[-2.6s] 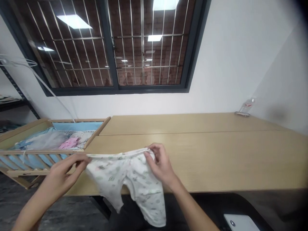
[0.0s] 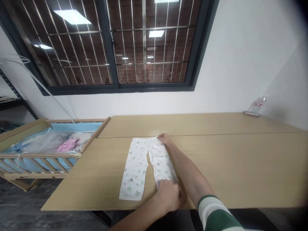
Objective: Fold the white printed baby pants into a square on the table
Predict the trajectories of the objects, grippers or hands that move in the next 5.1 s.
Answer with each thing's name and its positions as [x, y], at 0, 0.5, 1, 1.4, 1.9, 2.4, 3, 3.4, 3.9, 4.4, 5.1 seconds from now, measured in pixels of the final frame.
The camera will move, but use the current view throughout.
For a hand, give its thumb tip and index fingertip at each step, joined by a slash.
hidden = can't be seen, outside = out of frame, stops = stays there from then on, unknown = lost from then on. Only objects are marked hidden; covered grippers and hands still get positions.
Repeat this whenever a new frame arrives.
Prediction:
white printed baby pants: [148, 164] [142, 164] [134, 169] [132, 170] [132, 169] [132, 166] [132, 166] [132, 166] [132, 166] [135, 171] [139, 160]
left hand: [185, 193]/[177, 193] [162, 180]/[160, 192] [126, 187]/[123, 205] [116, 196]/[115, 204] [127, 201]/[129, 191] [132, 209]/[131, 200] [130, 208]/[135, 192] [129, 208]/[134, 192] [129, 209]/[130, 192] [121, 210]/[130, 205] [131, 149]/[131, 148]
right hand: [158, 137]/[158, 138] [149, 133]/[151, 131] [136, 135]/[137, 132] [134, 138]/[134, 136] [122, 154]/[120, 149] [120, 202]/[110, 191] [129, 164]/[125, 156] [133, 147]/[131, 142] [132, 159]/[129, 151] [144, 212]/[139, 204] [146, 149]/[144, 148]

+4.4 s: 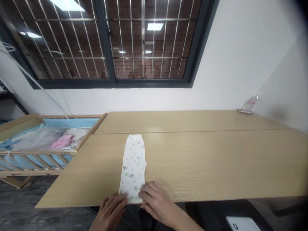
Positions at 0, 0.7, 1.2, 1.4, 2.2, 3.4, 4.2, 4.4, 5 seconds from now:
white printed baby pants: [133, 167] [137, 156] [138, 153] [138, 152] [138, 153] [137, 152] [139, 147] stops
left hand: [119, 205]/[129, 200] [129, 146]/[129, 144] [132, 141]/[131, 139] [141, 161]/[135, 153] [142, 175]/[139, 164] [128, 163]/[130, 165] [131, 144]/[131, 146] [131, 144]/[130, 145] [143, 148]/[140, 140]
right hand: [142, 206]/[137, 199] [144, 145]/[142, 144] [143, 138]/[142, 136] [139, 140]/[139, 132] [131, 155]/[127, 148] [146, 163]/[142, 158] [146, 139]/[146, 142] [146, 140]/[146, 141] [136, 153]/[134, 143]

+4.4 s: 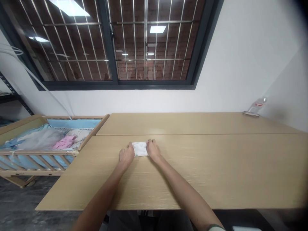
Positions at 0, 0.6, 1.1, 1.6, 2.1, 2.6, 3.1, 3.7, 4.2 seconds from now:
white printed baby pants: [140, 149] [141, 148] [139, 149] [140, 149] [140, 149] [143, 152] [144, 156] stops
left hand: [132, 146]/[132, 147] [144, 151]/[142, 142] [140, 152]/[135, 143] [138, 157]/[137, 146] [134, 147]/[136, 145] [138, 151]/[135, 145] [139, 158]/[138, 154] [155, 174]/[148, 165] [154, 173]/[148, 161]
right hand: [148, 142]/[148, 143] [138, 155]/[135, 145] [142, 151]/[143, 143] [146, 155]/[142, 144] [145, 148]/[143, 144] [147, 142]/[152, 137] [146, 142]/[147, 141] [139, 167]/[131, 161] [142, 149]/[138, 143]

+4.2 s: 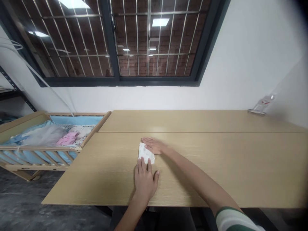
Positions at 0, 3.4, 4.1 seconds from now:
white printed baby pants: [146, 153] [128, 194] [153, 176]
left hand: [156, 170]/[150, 158] [92, 159]/[89, 152] [136, 149]/[138, 147]
right hand: [144, 146]/[141, 140] [155, 163]/[150, 158] [167, 146]/[163, 146]

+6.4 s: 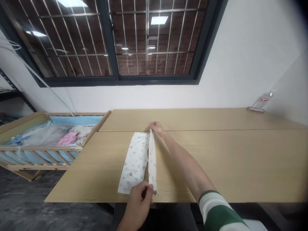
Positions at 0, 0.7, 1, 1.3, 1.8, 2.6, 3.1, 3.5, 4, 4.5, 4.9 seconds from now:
white printed baby pants: [141, 161] [134, 165] [134, 165] [133, 165] [135, 161] [135, 161] [135, 161] [135, 161] [135, 161] [138, 162] [139, 169]
left hand: [151, 183]/[151, 198] [121, 190]/[121, 199] [119, 191]/[119, 199] [119, 191]/[117, 197] [141, 206]/[143, 188] [134, 206]/[139, 189] [135, 206]/[138, 190] [135, 205]/[139, 189] [130, 196]/[131, 185] [123, 198]/[130, 191] [125, 218]/[134, 204]
right hand: [148, 127]/[150, 125] [135, 133]/[134, 131] [135, 134]/[133, 132] [133, 134]/[132, 133] [120, 182]/[112, 173] [129, 180]/[121, 167] [133, 147]/[130, 140] [135, 138]/[132, 133] [136, 159]/[133, 155] [145, 211]/[139, 191] [150, 207]/[140, 204]

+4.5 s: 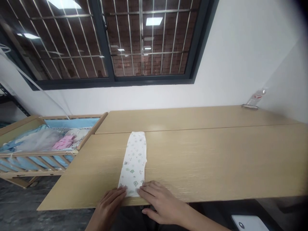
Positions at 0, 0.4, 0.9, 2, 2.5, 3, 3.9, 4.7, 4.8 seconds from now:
white printed baby pants: [134, 164] [136, 171] [136, 158] [141, 149] [141, 150] [141, 150] [140, 149] [143, 146] [143, 146]
left hand: [121, 201]/[127, 193] [122, 222]/[132, 207] [122, 171]/[129, 165] [142, 168]/[139, 159] [143, 171]/[141, 163] [143, 171]/[141, 160] [131, 160]/[134, 160] [135, 140]/[135, 141] [135, 140]/[135, 141]
right hand: [143, 213]/[136, 193] [148, 209]/[138, 206] [148, 168]/[142, 165] [147, 137]/[144, 136] [128, 171]/[119, 162] [136, 148]/[132, 141] [150, 162]/[146, 156] [151, 139]/[150, 140] [151, 139]/[150, 140]

